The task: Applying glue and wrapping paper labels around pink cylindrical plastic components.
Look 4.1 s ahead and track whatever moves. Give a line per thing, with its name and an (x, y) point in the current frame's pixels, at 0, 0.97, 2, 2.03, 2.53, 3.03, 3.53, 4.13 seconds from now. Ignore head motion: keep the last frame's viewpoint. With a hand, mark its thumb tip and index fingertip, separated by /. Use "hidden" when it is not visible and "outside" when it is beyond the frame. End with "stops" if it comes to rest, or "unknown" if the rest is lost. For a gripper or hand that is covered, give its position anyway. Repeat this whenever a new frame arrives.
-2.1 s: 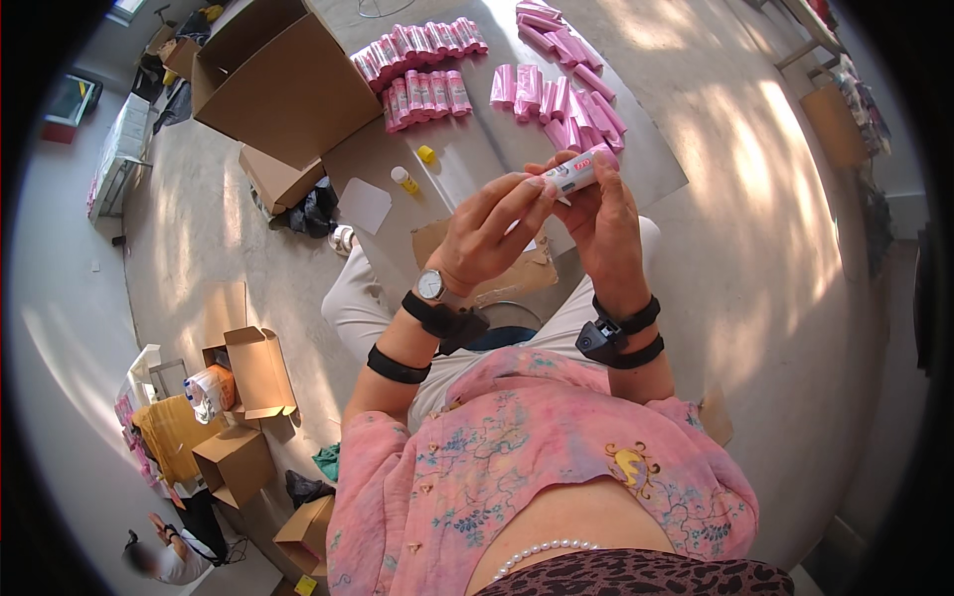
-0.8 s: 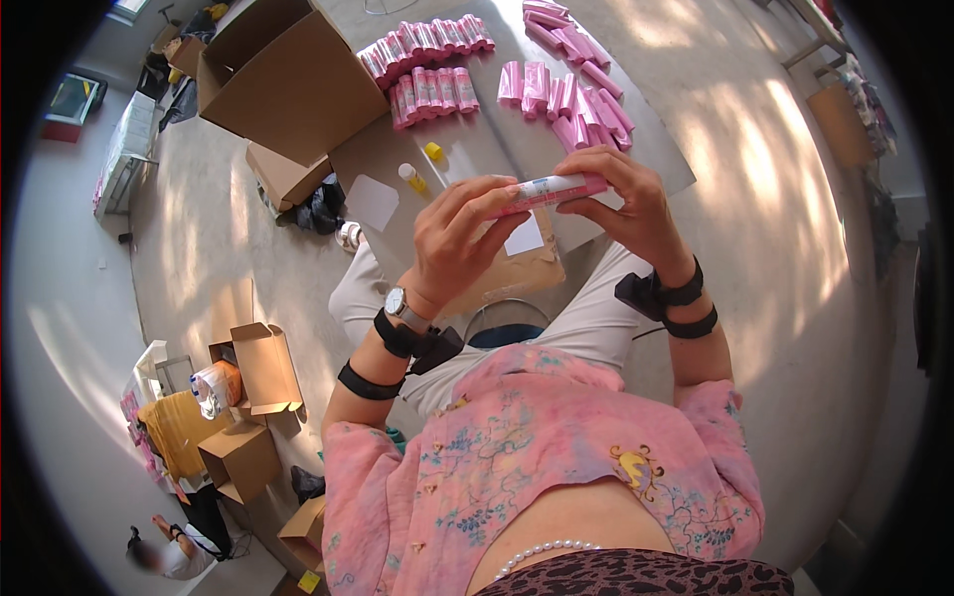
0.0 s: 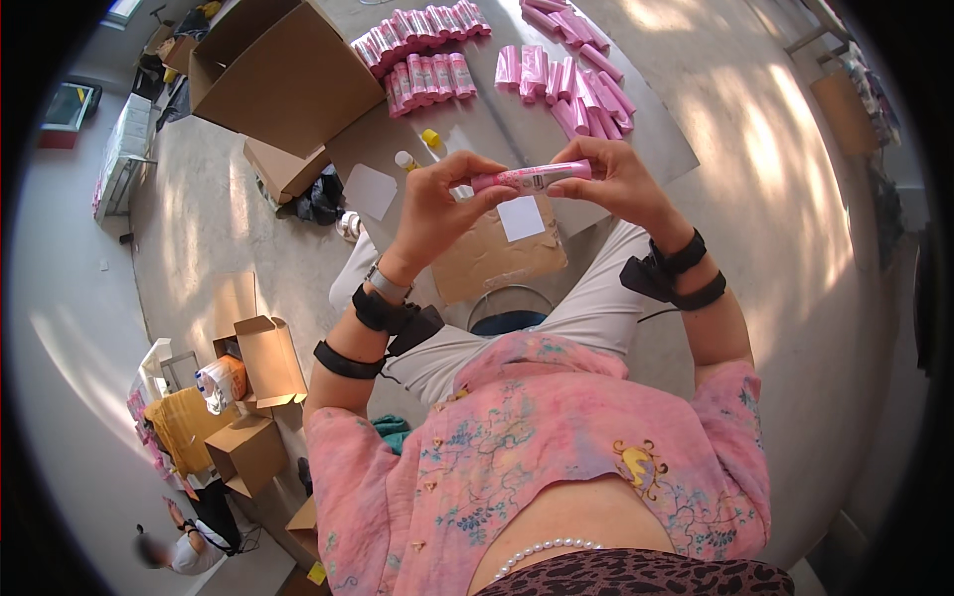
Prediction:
pink plastic roll with printed label: (532, 177) (517, 181) (516, 198) (517, 199) (510, 185) (488, 144) (453, 99) hidden
left hand: (509, 195)/(502, 171) (482, 173)/(495, 167) (507, 202)/(509, 185) (508, 204)/(510, 187) (501, 188)/(501, 183) (459, 120)/(464, 134) (462, 99)/(450, 97) (497, 72)/(488, 64)
right hand: (552, 191)/(551, 170) (553, 163)/(536, 171) (536, 207)/(528, 190) (537, 210)/(529, 194) (525, 193)/(522, 190) (510, 145)/(495, 152) (496, 145)/(494, 129) (523, 175)/(520, 158)

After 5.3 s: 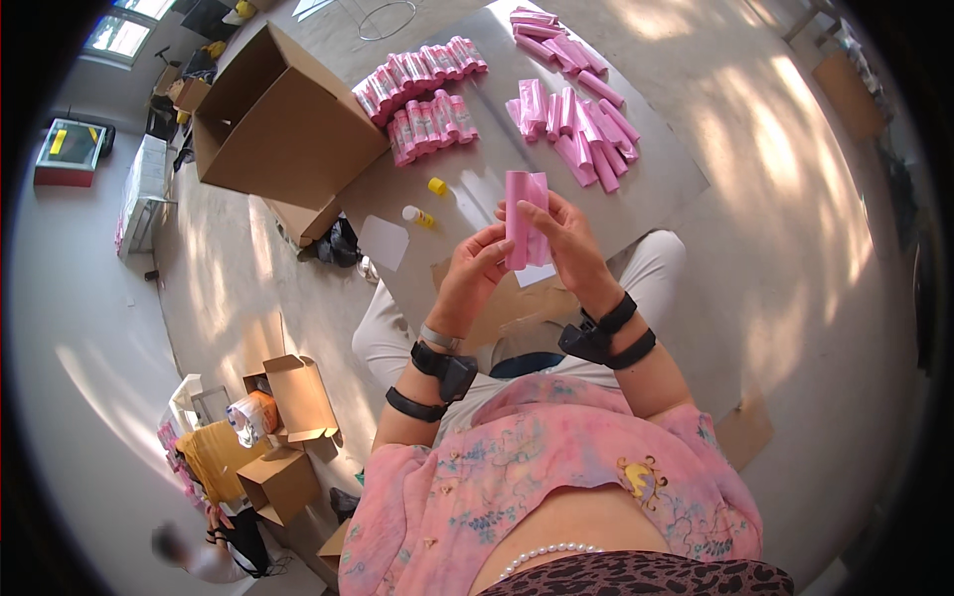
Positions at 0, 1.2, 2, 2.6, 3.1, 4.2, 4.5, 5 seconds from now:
pink plastic roll: (525, 219) (521, 237) (546, 235) (553, 232) (550, 250) (550, 272) (546, 277) (531, 264)
left hand: (503, 240)/(517, 225) (532, 269)/(536, 258) (540, 240)/(532, 229) (558, 253)/(544, 245) (557, 265)/(548, 251) (536, 283)/(542, 279) (527, 284)/(533, 270) (521, 275)/(521, 257)
right hand: (528, 202)/(510, 196) (508, 255)/(497, 237) (545, 173)/(554, 165) (556, 172)/(564, 168) (567, 184)/(568, 180) (566, 235)/(549, 242) (551, 263)/(547, 277) (546, 262)/(535, 251)

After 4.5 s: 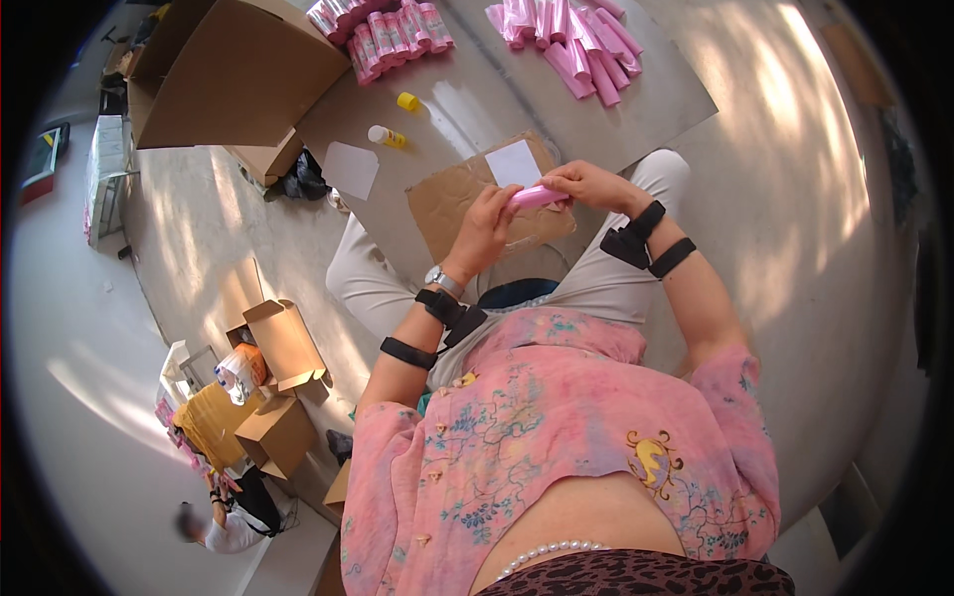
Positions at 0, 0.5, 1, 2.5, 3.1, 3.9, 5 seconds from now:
pink plastic roll: (537, 197) (518, 182) stops
left hand: (516, 206)/(522, 189) (508, 195)/(507, 175) (502, 192)/(499, 180) (517, 202)/(520, 181) (527, 198)/(529, 185) (513, 188)/(509, 185) (502, 178)/(498, 174)
right hand: (542, 181)/(538, 197) (535, 180)/(522, 168) (540, 178)/(525, 168) (541, 176)/(524, 167) (540, 175)/(524, 167) (539, 174)/(521, 167) (531, 170)/(529, 162)

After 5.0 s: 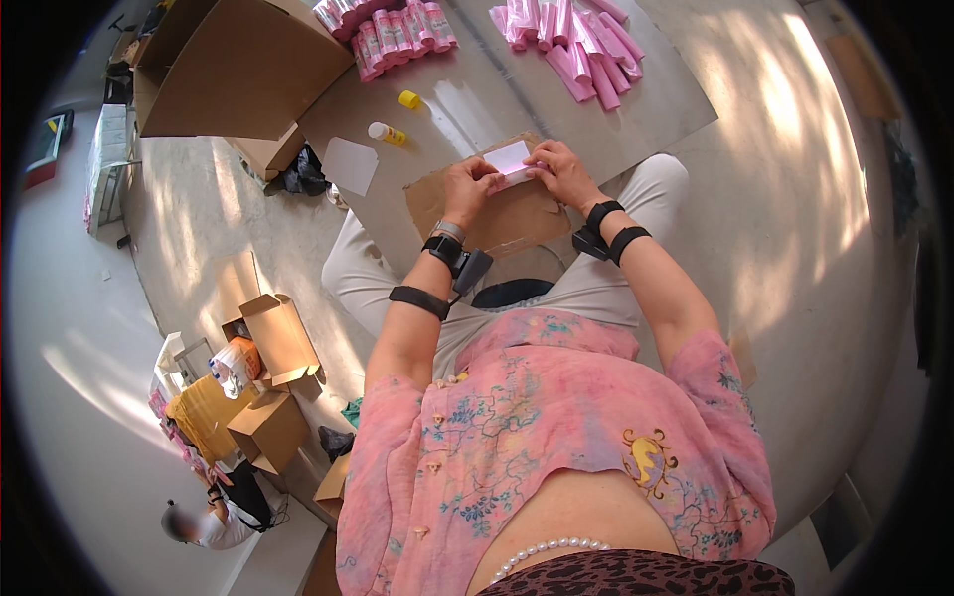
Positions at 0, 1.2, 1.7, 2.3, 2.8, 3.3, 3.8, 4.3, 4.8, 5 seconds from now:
yellow and white glue stick: (388, 134) (388, 134) (388, 134) (388, 134) (388, 134) (388, 134) (459, 136) (496, 146) (508, 139) (516, 135)
left hand: (500, 178)/(496, 174) (506, 193)/(515, 168) (503, 185)/(514, 166) (500, 187)/(496, 165) (497, 182)/(505, 164) (420, 149)/(392, 147) (457, 151)/(447, 135) (502, 157)/(494, 141) (510, 152)/(502, 135) (519, 148)/(510, 130)
right hand: (529, 172)/(527, 164) (539, 160)/(531, 158) (528, 184)/(521, 167) (526, 173)/(519, 161) (523, 178)/(514, 161) (528, 178)/(514, 160) (526, 180)/(514, 161) stops

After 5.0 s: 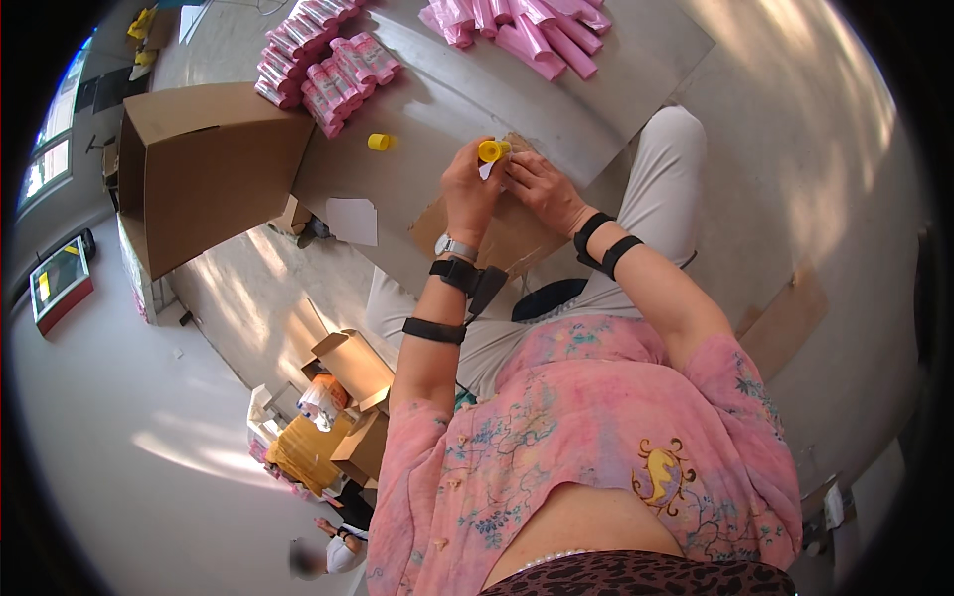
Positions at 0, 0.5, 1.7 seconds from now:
yellow and white glue stick: (492, 150) (473, 170) (361, 173)
left hand: (506, 156)/(490, 139) (488, 173)/(472, 158) (382, 163)/(360, 168)

